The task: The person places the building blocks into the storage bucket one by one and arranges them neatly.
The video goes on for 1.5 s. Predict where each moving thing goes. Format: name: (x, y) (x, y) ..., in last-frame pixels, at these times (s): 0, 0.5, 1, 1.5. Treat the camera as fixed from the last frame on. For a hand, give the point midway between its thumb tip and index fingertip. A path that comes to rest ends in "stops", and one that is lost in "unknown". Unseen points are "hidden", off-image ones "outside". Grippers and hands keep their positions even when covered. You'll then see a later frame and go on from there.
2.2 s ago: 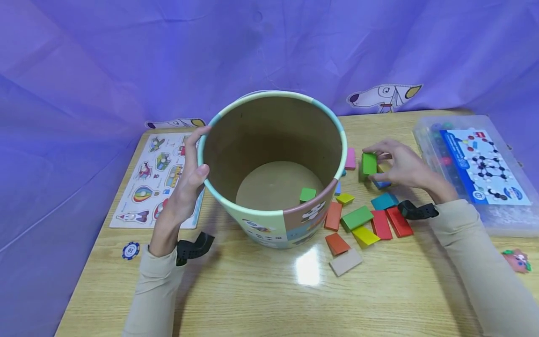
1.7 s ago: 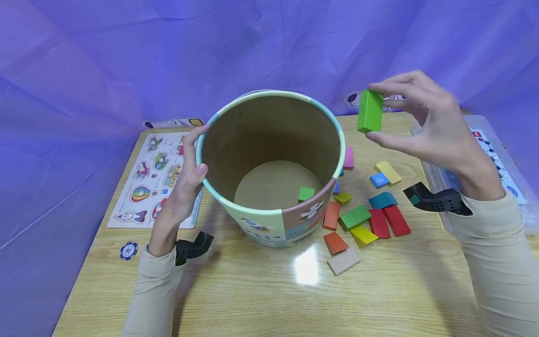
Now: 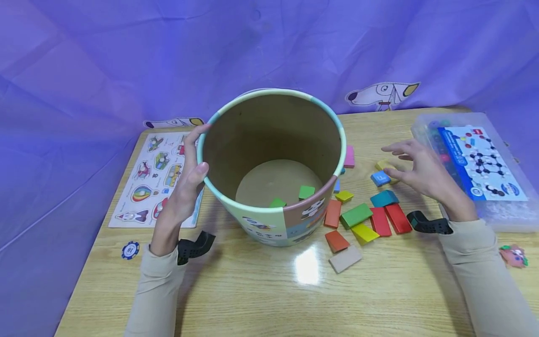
yellow rectangular block: (387, 169) (390, 170) (395, 158) (351, 107)
right hand: (381, 160) (384, 170) (390, 158) (353, 114)

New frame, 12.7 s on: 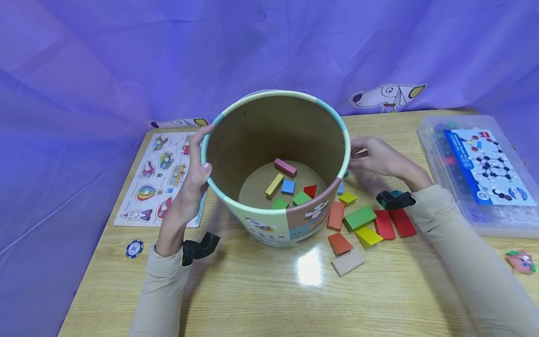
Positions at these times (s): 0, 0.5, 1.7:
small teal block: (347, 173) hidden (362, 94)
right hand: (342, 159) (336, 169) (360, 102)

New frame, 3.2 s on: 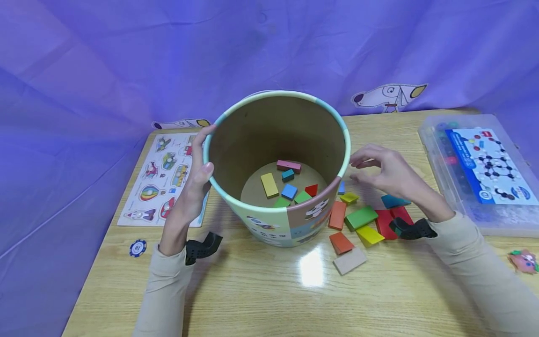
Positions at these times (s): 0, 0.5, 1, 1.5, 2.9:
blue square block: (342, 188) (342, 188) (350, 188) (351, 185) (292, 176)
right hand: (347, 169) (338, 189) (349, 187) (350, 184) (313, 140)

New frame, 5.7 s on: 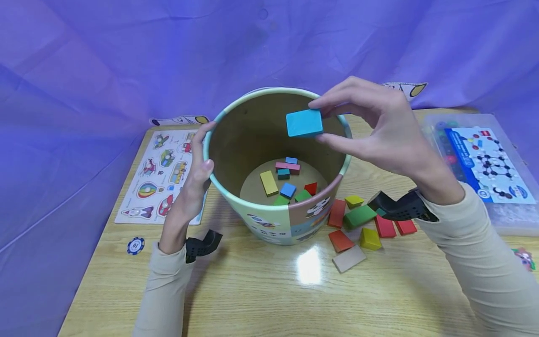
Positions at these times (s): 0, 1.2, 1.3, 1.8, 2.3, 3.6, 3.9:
teal triangular block: (304, 124) (293, 175) stops
red rectangular block: (406, 226) (406, 226) (406, 226) (403, 221) (405, 209) (306, 122) (285, 188)
right hand: (318, 126) (389, 197) (391, 210) (394, 223) (398, 210) (303, 127) (299, 136)

